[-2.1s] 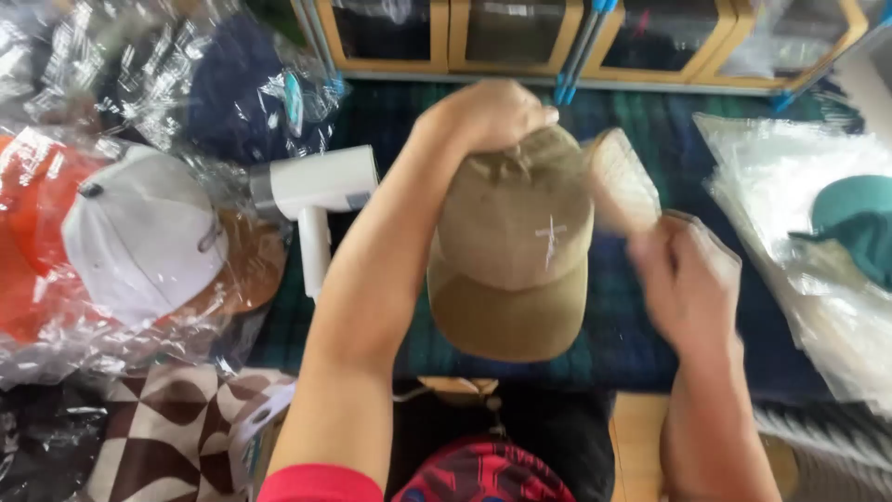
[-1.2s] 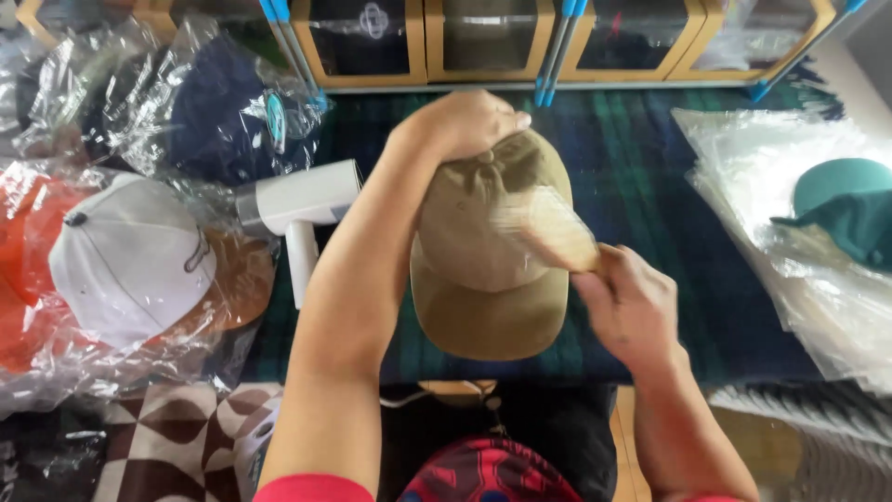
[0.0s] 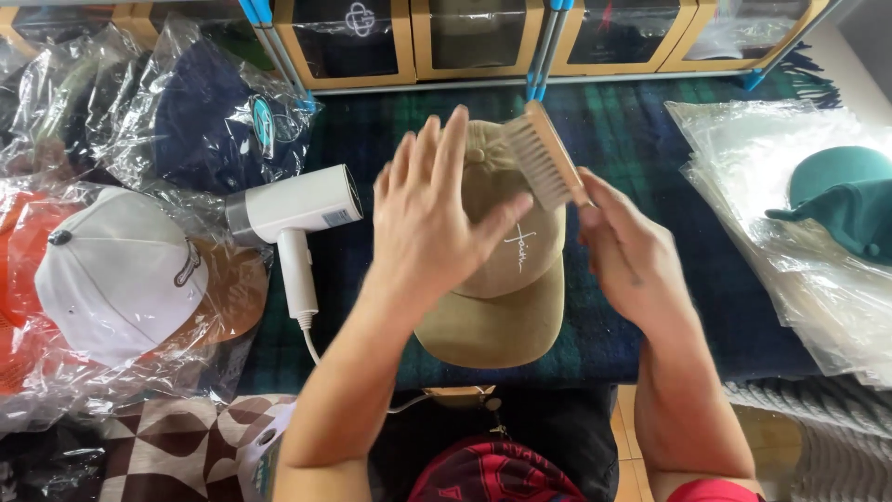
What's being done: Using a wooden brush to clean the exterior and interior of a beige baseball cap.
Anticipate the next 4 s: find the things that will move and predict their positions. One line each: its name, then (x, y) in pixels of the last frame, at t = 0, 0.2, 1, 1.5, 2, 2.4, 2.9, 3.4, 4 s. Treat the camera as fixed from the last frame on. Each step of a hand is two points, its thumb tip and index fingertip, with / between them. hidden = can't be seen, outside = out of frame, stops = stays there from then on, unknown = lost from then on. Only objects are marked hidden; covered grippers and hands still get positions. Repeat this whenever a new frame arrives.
wooden brush: (548, 159) (571, 218) (594, 141) (555, 124) (595, 60) (360, 35) (500, 105) (497, 71) (474, 95)
left hand: (525, 201)/(458, 109) (531, 225)/(441, 136) (489, 168)/(441, 110) (466, 155)/(445, 122) (478, 155)/(465, 114) (342, 85)/(352, 33) (472, 115)/(482, 88) (476, 79)/(482, 55) (462, 92)/(451, 96)
right hand: (591, 216)/(579, 177) (576, 220)/(564, 218) (623, 190)/(602, 173) (597, 166)/(582, 139) (607, 154)/(634, 106) (441, 230)/(448, 186) (445, 228)/(450, 202) (450, 223)/(446, 219) (438, 244)/(410, 229)

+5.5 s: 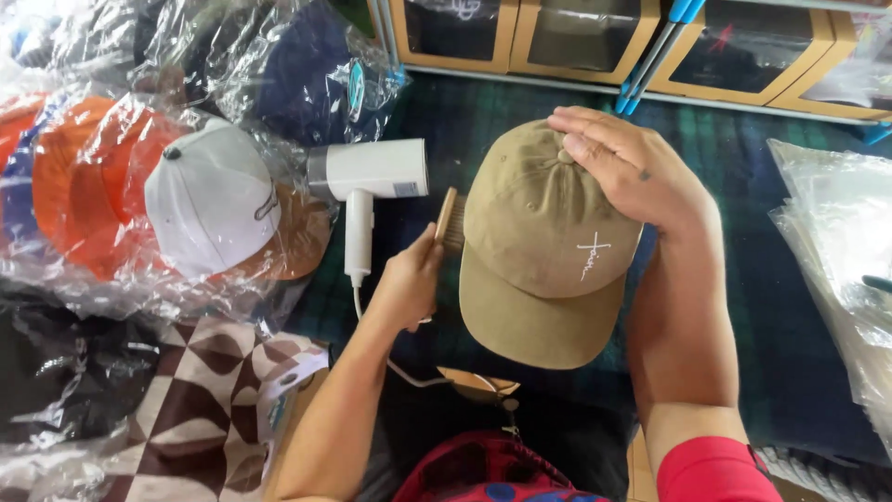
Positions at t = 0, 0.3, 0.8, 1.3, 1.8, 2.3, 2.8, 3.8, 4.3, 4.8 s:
wooden brush: (450, 223) (479, 192) (567, 169) (580, 298) (489, 269) (445, 217) (431, 190) (381, 225) (420, 312) (537, 332)
left hand: (437, 246)/(433, 222) (461, 247)/(451, 196) (529, 218)/(537, 165) (524, 307)/(545, 280) (436, 274)/(453, 257) (400, 238)/(414, 218) (400, 243)/(399, 202) (346, 257)/(351, 229) (494, 356)/(477, 311) (473, 315)/(509, 307)
right hand: (568, 138)/(555, 129) (565, 136)/(552, 120) (609, 149)/(573, 116) (571, 142)/(561, 116) (549, 178)/(547, 115) (553, 164)/(548, 117) (561, 150)/(550, 115) (559, 155)/(552, 121) (490, 367)/(485, 318) (573, 366)/(590, 353)

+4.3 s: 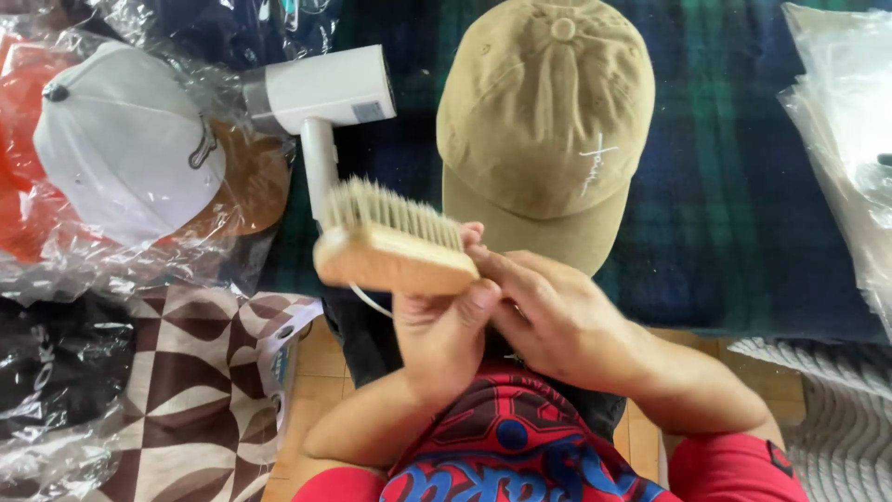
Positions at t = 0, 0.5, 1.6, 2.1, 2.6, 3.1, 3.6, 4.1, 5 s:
wooden brush: (397, 251) (531, 255) (545, 263) (526, 255) (556, 167) (563, 118) (699, 65) (648, 129) (712, 55)
left hand: (487, 290)/(462, 242) (459, 246)/(498, 231) (443, 249)/(490, 236) (467, 255)/(502, 239) (460, 254)/(497, 261) (436, 148)/(448, 143) outside outside/(502, 17) outside/(491, 31)
right hand: (483, 302)/(473, 249) (573, 287)/(591, 271) (584, 288)/(603, 283) (569, 279)/(604, 260) (604, 199)/(633, 191) (619, 158)/(623, 163) (725, 141)/(715, 125) (654, 136)/(639, 155) (732, 134)/(724, 103)

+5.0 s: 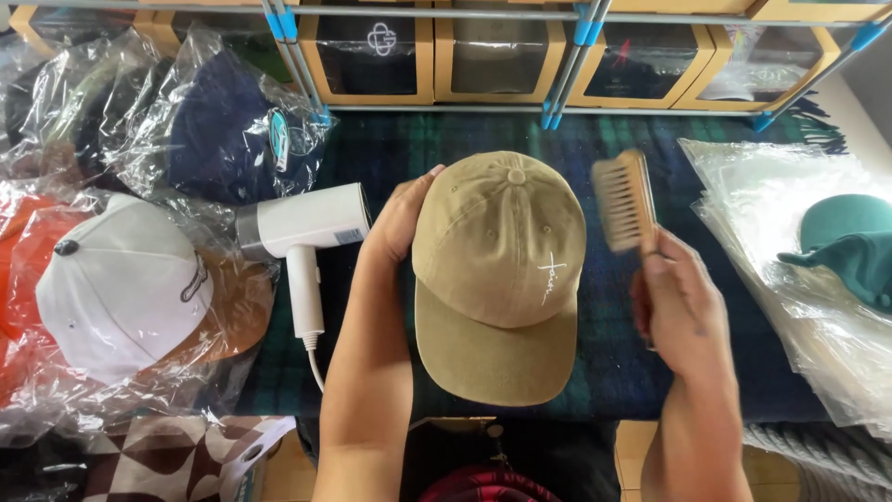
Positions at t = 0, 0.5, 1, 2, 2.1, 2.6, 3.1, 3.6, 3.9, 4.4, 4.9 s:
wooden brush: (629, 205) (621, 207) (577, 174) (620, 250) (643, 242) (591, 248) (562, 162) (586, 132) (374, 66) (495, 134) (554, 148)
left hand: (439, 164)/(456, 183) (426, 194)/(408, 167) (460, 368)/(455, 341) (466, 372)/(424, 316) (434, 359)/(392, 315) (428, 203)/(431, 163) (444, 211)/(444, 161) (516, 257)/(493, 182) (400, 128)/(380, 70) (486, 125)/(469, 147) (547, 132)/(529, 146)
right hand: (656, 264)/(645, 239) (641, 266)/(643, 243) (628, 231)/(625, 188) (638, 305)/(642, 278) (660, 302)/(664, 270) (595, 260)/(584, 250) (591, 206)/(575, 198) (591, 234)/(627, 197) (476, 267)/(470, 232) (444, 289)/(436, 254) (454, 283)/(434, 249)

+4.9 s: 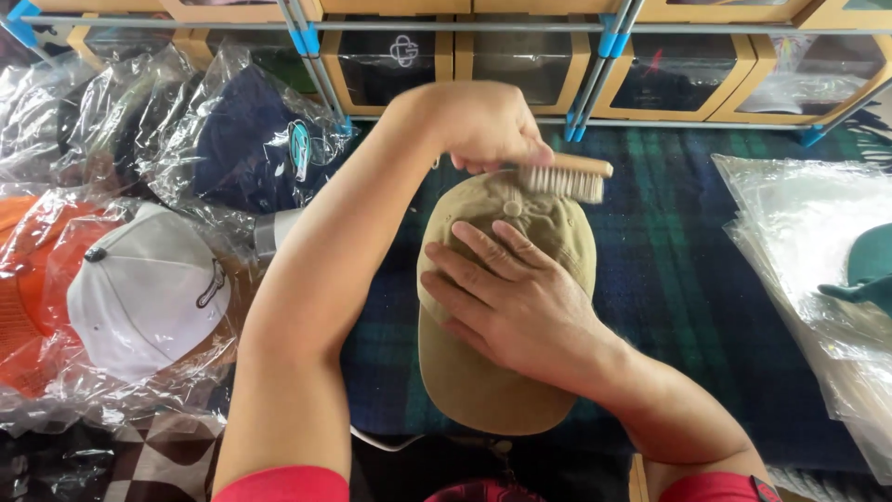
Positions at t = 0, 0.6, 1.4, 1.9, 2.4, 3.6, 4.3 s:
wooden brush: (560, 174) (534, 177) (414, 223) (433, 184) (431, 228) (424, 212) (402, 245)
left hand: (551, 158)/(536, 170) (505, 180)/(517, 159) (377, 240)/(401, 220) (398, 220)/(405, 179) (407, 286)/(402, 234) (401, 271)/(398, 214) (377, 271)/(376, 238)
right hand: (448, 311)/(428, 277) (443, 309)/(431, 280) (449, 318)/(436, 287) (493, 286)/(517, 173) stops

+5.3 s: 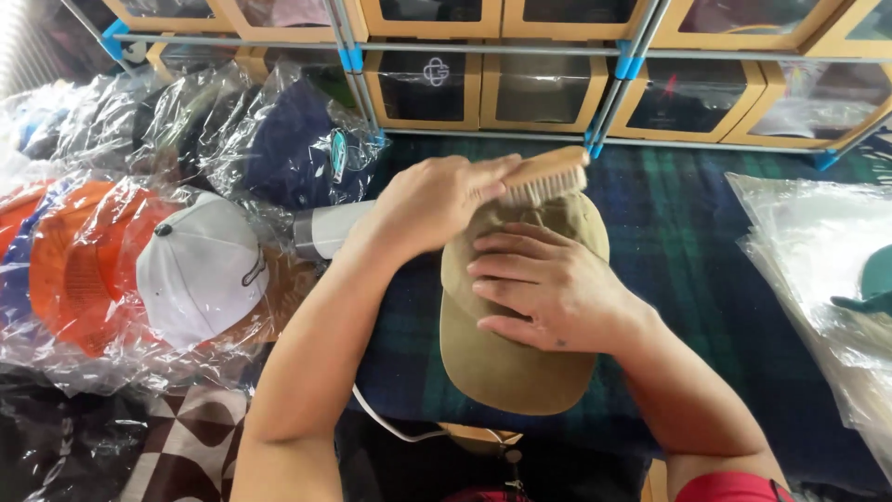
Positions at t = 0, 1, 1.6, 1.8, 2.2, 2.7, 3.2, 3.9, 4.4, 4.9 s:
wooden brush: (538, 176) (529, 148) (489, 172) (560, 150) (495, 177) (476, 186) (456, 196) (431, 243) (424, 297) (513, 246)
left hand: (496, 185)/(515, 166) (502, 147)/(502, 155) (464, 175)/(464, 187) (511, 153)/(527, 136) (480, 182)/(474, 187) (437, 232)/(435, 246) (415, 226)/(424, 226) (405, 275)/(414, 255) (413, 338)/(402, 302) (515, 339)/(484, 291)
right hand: (474, 324)/(477, 292) (479, 312)/(484, 290) (477, 315)/(479, 290) (476, 314)/(486, 294) (481, 313)/(482, 289) (480, 314)/(483, 287) (478, 316)/(481, 292) (500, 279)/(512, 189) (496, 283)/(510, 190) (504, 321)/(522, 288)

